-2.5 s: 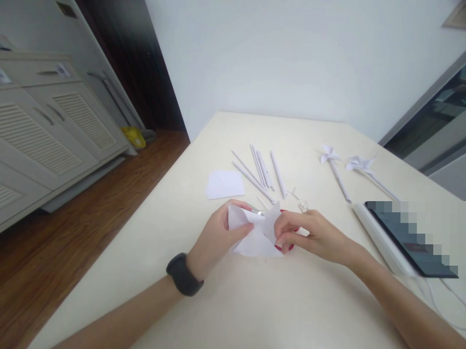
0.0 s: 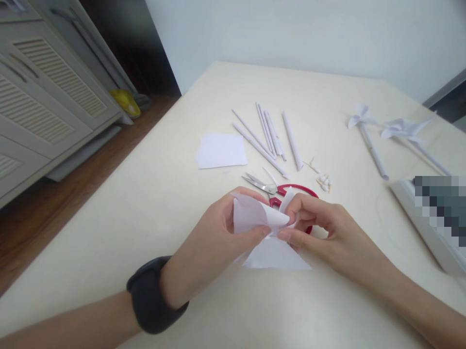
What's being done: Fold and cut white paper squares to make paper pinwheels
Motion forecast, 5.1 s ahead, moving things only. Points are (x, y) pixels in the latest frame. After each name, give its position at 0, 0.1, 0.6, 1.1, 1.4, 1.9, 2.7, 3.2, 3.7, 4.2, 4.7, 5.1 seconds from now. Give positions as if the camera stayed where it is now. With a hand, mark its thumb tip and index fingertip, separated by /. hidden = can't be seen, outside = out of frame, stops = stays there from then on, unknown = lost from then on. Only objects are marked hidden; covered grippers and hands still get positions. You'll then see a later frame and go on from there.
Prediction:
white paper square folded into a pinwheel head: (268, 231) (268, 231) (268, 233) (269, 235) (268, 237) (268, 239) (267, 236) (261, 223) (261, 219) stops
left hand: (269, 228)/(265, 206) (271, 227)/(266, 206) (274, 228)/(270, 208) (270, 232)/(272, 208) (268, 231)/(269, 208) (272, 230)/(270, 211) (269, 231)/(269, 207) (260, 216)/(261, 198) (265, 218)/(262, 200) (259, 217)/(259, 199) (257, 218)/(260, 199) (260, 215)/(257, 198)
right hand: (278, 235)/(293, 231) (279, 230)/(292, 234) (281, 230)/(288, 241) (285, 231)/(290, 240) (284, 233)/(290, 244) (284, 234)/(290, 242) (284, 234)/(288, 238) (286, 248)/(280, 239) (268, 263)/(261, 262) (266, 269)/(262, 267) (263, 268)/(264, 269) (280, 255)/(282, 258)

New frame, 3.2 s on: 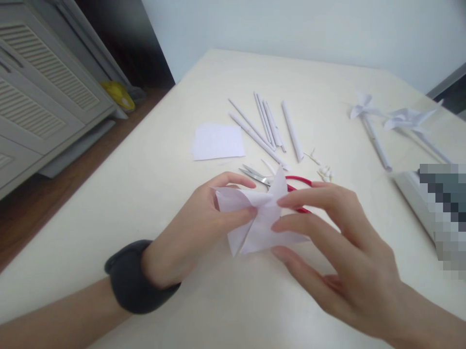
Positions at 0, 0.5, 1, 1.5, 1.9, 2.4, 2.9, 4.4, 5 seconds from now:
white paper square folded into a pinwheel head: (259, 215) (259, 211) (258, 212) (259, 213) (259, 209) (261, 212) (260, 211) (266, 207) (266, 207)
left hand: (258, 208)/(260, 189) (264, 210)/(260, 191) (257, 209)/(258, 190) (255, 211)/(258, 190) (258, 207)/(256, 189) (252, 206)/(256, 191) (257, 208)/(259, 192) (267, 212)/(263, 192) (267, 212)/(265, 193)
right hand: (287, 242)/(280, 232) (268, 257)/(259, 256) (265, 263)/(261, 261) (262, 262)/(263, 264) (281, 249)/(282, 252) (295, 219)/(298, 224) (269, 261)/(260, 259) (282, 224)/(282, 230) (283, 219)/(289, 230)

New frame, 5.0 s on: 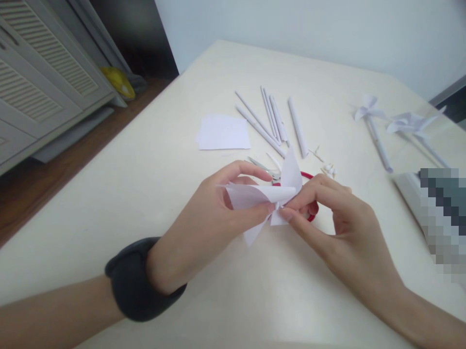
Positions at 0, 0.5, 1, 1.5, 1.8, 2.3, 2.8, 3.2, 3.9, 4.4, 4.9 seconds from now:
white paper square folded into a pinwheel head: (272, 198) (273, 199) (275, 200) (277, 203) (278, 205) (280, 207) (292, 196) (294, 196) (297, 193) (297, 198) (292, 207)
left hand: (275, 202)/(272, 183) (275, 204)/(273, 186) (279, 212)/(277, 184) (276, 205)/(272, 182) (279, 206)/(275, 184) (285, 211)/(278, 187) (271, 182)/(273, 176) (264, 172)/(267, 169) (260, 167)/(270, 177) (280, 193)/(279, 191) (304, 228)/(287, 199)
right hand: (288, 210)/(294, 221) (288, 209)/(298, 221) (289, 209)/(299, 222) (295, 202)/(298, 202) (287, 208)/(286, 206) (286, 214)/(279, 219) (301, 199)/(288, 196) (305, 195)/(285, 193) (305, 196)/(292, 195) (302, 199)/(294, 200) (298, 212)/(297, 215)

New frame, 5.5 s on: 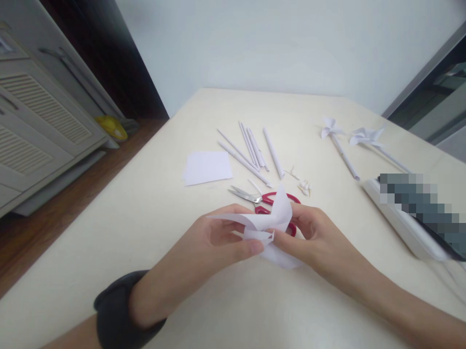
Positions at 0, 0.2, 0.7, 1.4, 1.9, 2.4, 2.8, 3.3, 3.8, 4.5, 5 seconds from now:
white paper square folded into a pinwheel head: (267, 229) (265, 228) (263, 228) (260, 230) (260, 230) (259, 232) (258, 234) (259, 236) (259, 234) (260, 237) (258, 242)
small wooden pin with white paper head: hidden hidden hidden hidden hidden hidden hidden hidden hidden (305, 187) (283, 207)
left hand: (270, 242)/(270, 225) (265, 236)/(270, 221) (261, 234)/(267, 230) (263, 235)/(271, 221) (261, 234)/(270, 221) (258, 231)/(267, 216) (258, 235)/(269, 218) (255, 235)/(265, 218) (258, 237)/(263, 221) (260, 244)/(269, 227) (256, 241)/(270, 227)
right hand: (276, 238)/(277, 239) (274, 234)/(273, 236) (272, 237)/(271, 238) (269, 237)/(264, 237) (269, 236)/(263, 236) (262, 238)/(259, 236) (264, 238)/(258, 235) (264, 236)/(254, 232) (323, 178)/(319, 184) (314, 188)/(312, 191) (295, 209)/(291, 211)

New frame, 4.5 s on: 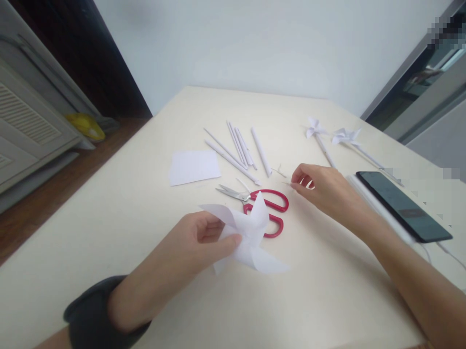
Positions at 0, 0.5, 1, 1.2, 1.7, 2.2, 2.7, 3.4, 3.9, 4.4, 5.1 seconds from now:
white paper square folded into a pinwheel head: (248, 234) (245, 238) (245, 238) (245, 238) (244, 241) (244, 238) (239, 236) (238, 234) (245, 241) (244, 241) (244, 246)
small wooden pin with white paper head: (291, 184) (269, 203) (251, 230) (251, 230) (249, 236) (248, 237) hidden hidden (251, 230) (249, 238) (246, 243)
left hand: (247, 240)/(256, 223) (243, 238)/(257, 223) (243, 238)/(257, 223) (243, 239)/(257, 222) (238, 245)/(253, 234) (243, 237)/(251, 232) (239, 243)/(247, 234) (247, 237)/(246, 241) (245, 238)/(257, 233) (245, 243)/(258, 231) (246, 244)/(259, 230)
right hand: (299, 185)/(297, 188) (279, 204)/(276, 206) (273, 229)/(265, 233) (271, 228)/(262, 232) (264, 235)/(259, 238) (260, 237)/(257, 239) (254, 244)/(250, 246) (258, 242)/(248, 251) (267, 229)/(259, 232) (265, 236)/(255, 242) (264, 239)/(253, 247)

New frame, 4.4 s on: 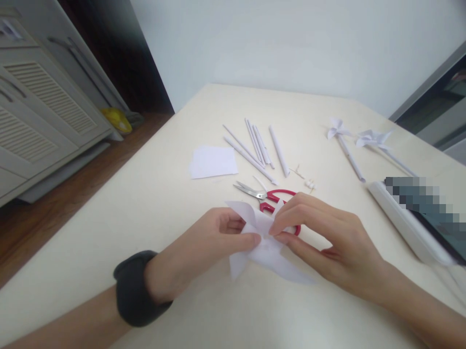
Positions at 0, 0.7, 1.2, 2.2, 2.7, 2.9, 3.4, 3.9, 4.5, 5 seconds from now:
white paper square folded into a pinwheel head: (264, 238) (264, 243) (261, 243) (254, 246) (253, 246) (253, 247) (253, 247) (253, 248) (252, 242) (261, 235)
left hand: (265, 240)/(279, 230) (266, 242)/(279, 229) (261, 244)/(275, 236) (256, 248)/(259, 244) (258, 248)/(257, 247) (256, 249)/(259, 247) (258, 249)/(261, 249) (255, 251)/(263, 251) (261, 244)/(272, 247) (266, 238)/(274, 235)
right hand: (288, 236)/(278, 241) (287, 239)/(275, 245) (283, 243)/(272, 246) (275, 250)/(265, 253) (271, 246)/(262, 253) (271, 245)/(265, 253) (273, 243)/(265, 251) (274, 244)/(262, 255) (273, 243)/(263, 244) (280, 232)/(271, 236)

